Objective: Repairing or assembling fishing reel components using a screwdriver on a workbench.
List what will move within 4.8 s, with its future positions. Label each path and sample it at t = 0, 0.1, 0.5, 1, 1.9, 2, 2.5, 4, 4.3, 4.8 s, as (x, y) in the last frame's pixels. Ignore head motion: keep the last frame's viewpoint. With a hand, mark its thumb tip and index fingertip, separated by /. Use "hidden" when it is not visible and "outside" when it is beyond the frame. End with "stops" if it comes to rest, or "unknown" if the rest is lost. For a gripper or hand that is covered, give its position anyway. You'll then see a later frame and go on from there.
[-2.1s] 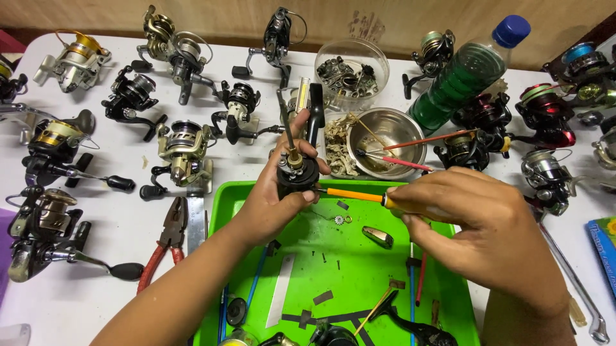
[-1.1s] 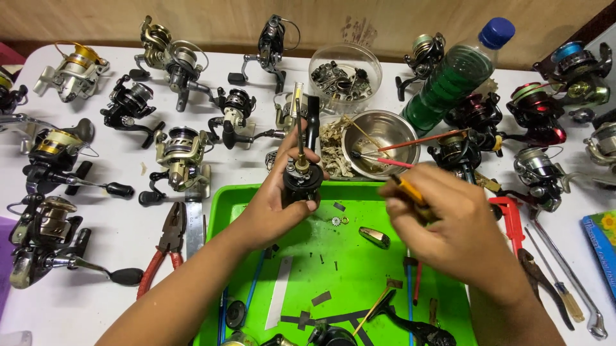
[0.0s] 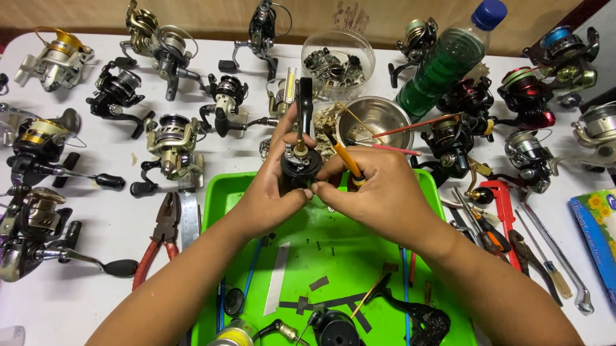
black fishing reel body with shaft: (301, 163) (301, 163) (298, 162) (287, 156) (260, 151) (257, 148) (259, 153) (272, 173) (275, 178) (277, 173)
orange and yellow screwdriver: (354, 173) (353, 172) (351, 171) (355, 180) (367, 206) (362, 200) (329, 207) (333, 218) (335, 220) (334, 214)
left hand: (310, 189)/(313, 148) (309, 189)/(312, 146) (320, 196)/(312, 145) (279, 168)/(297, 118) (271, 145)/(265, 117) (269, 145)/(262, 118) (278, 154)/(271, 127) (303, 178)/(288, 166) (304, 187)/(290, 172) (308, 180)/(293, 167)
right hand: (318, 187)/(320, 187) (319, 185)/(321, 185) (315, 183)/(319, 182) (314, 184)/(330, 191) (362, 228)/(347, 181) (370, 225)/(348, 191) (344, 227)/(325, 197) (336, 229)/(321, 203) (337, 230)/(323, 204) (338, 230)/(336, 208)

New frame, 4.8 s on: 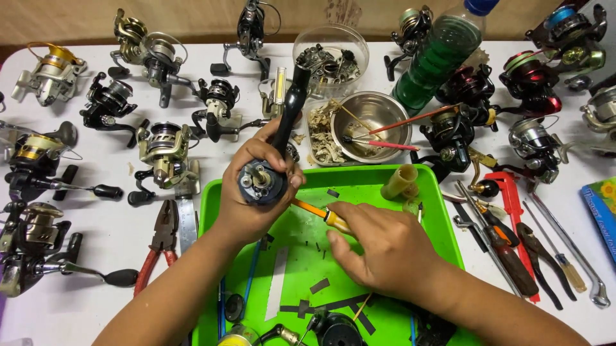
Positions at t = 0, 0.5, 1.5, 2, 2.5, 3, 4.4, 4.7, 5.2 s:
black fishing reel body with shaft: (264, 178) (264, 181) (256, 170) (254, 169) (250, 164) stops
orange and yellow screwdriver: (327, 216) (332, 212) (325, 195) (326, 193) (326, 196) (324, 197) (325, 190) (329, 193) (327, 197)
left hand: (296, 183)/(280, 171) (296, 180)/(276, 174) (288, 167)/(266, 162) (289, 167)/(266, 160) (285, 161)/(260, 156) (285, 158)/(260, 151) stops
right hand: (332, 233)/(329, 210) (328, 222)/(336, 190) (333, 200)/(332, 191) (336, 195)/(335, 185) (332, 199)/(334, 191) (330, 204)/(334, 194) (334, 196)/(331, 188) (338, 201)/(338, 189) (334, 205)/(331, 189)

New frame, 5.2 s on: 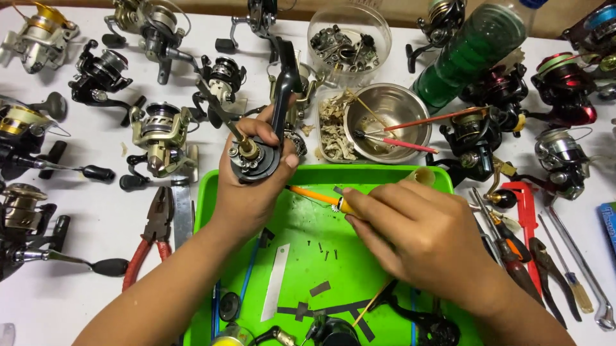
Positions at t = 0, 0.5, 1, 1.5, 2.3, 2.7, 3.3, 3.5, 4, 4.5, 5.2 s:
black fishing reel body with shaft: (258, 158) (259, 158) (265, 162) (280, 155) (270, 189) stops
orange and yellow screwdriver: (340, 204) (342, 202) (350, 206) (366, 206) (360, 232) (360, 229) (357, 235) (357, 232) (356, 233) (356, 235) (351, 233)
left hand: (293, 155)/(271, 144) (295, 159)/(271, 148) (305, 163)/(280, 150) (322, 155)/(299, 141) (313, 190)/(288, 178) (308, 186)/(288, 178) stops
right hand: (347, 214)/(346, 196) (350, 210)/(354, 200) (360, 210)/(362, 204) (372, 220)/(373, 203) (368, 240)/(376, 226) (374, 241)/(375, 225) (371, 240)/(370, 233) (371, 248)/(370, 224) (368, 242)/(371, 227) (365, 244)/(370, 231) (361, 250)/(366, 222)

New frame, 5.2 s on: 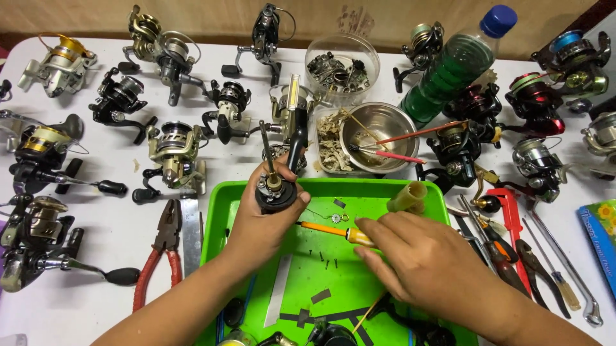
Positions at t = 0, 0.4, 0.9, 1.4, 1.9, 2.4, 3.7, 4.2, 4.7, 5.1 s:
orange and yellow screwdriver: (347, 234) (347, 234) (347, 231) (345, 230) (349, 234) (351, 243) (489, 272) hidden hidden hidden
right hand: (358, 248)/(360, 223) (365, 246)/(350, 220) (368, 247)/(353, 211) (366, 253)/(354, 211) (368, 248)/(355, 205) (362, 250)/(355, 228) (484, 290)/(485, 263) (412, 245)/(411, 235) (305, 228)/(313, 235) (312, 227)/(313, 225)

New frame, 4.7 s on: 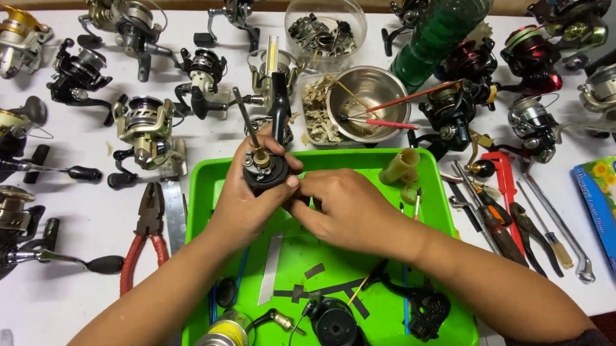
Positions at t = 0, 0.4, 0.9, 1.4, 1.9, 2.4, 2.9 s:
black fishing reel body with shaft: (267, 169) (267, 168) (255, 164) (269, 176) (309, 167) (318, 168) (318, 171)
left hand: (295, 180)/(281, 155) (297, 180)/(281, 154) (275, 166)/(264, 120) (274, 179)/(279, 124) (307, 181)/(311, 146) (316, 199)/(316, 143) (297, 186)/(308, 131)
right hand: (292, 202)/(301, 209) (299, 201)/(300, 198) (324, 240)/(324, 234) (320, 192)/(299, 176) (326, 183)/(324, 151) (338, 177)/(329, 145) (347, 172)/(323, 152)

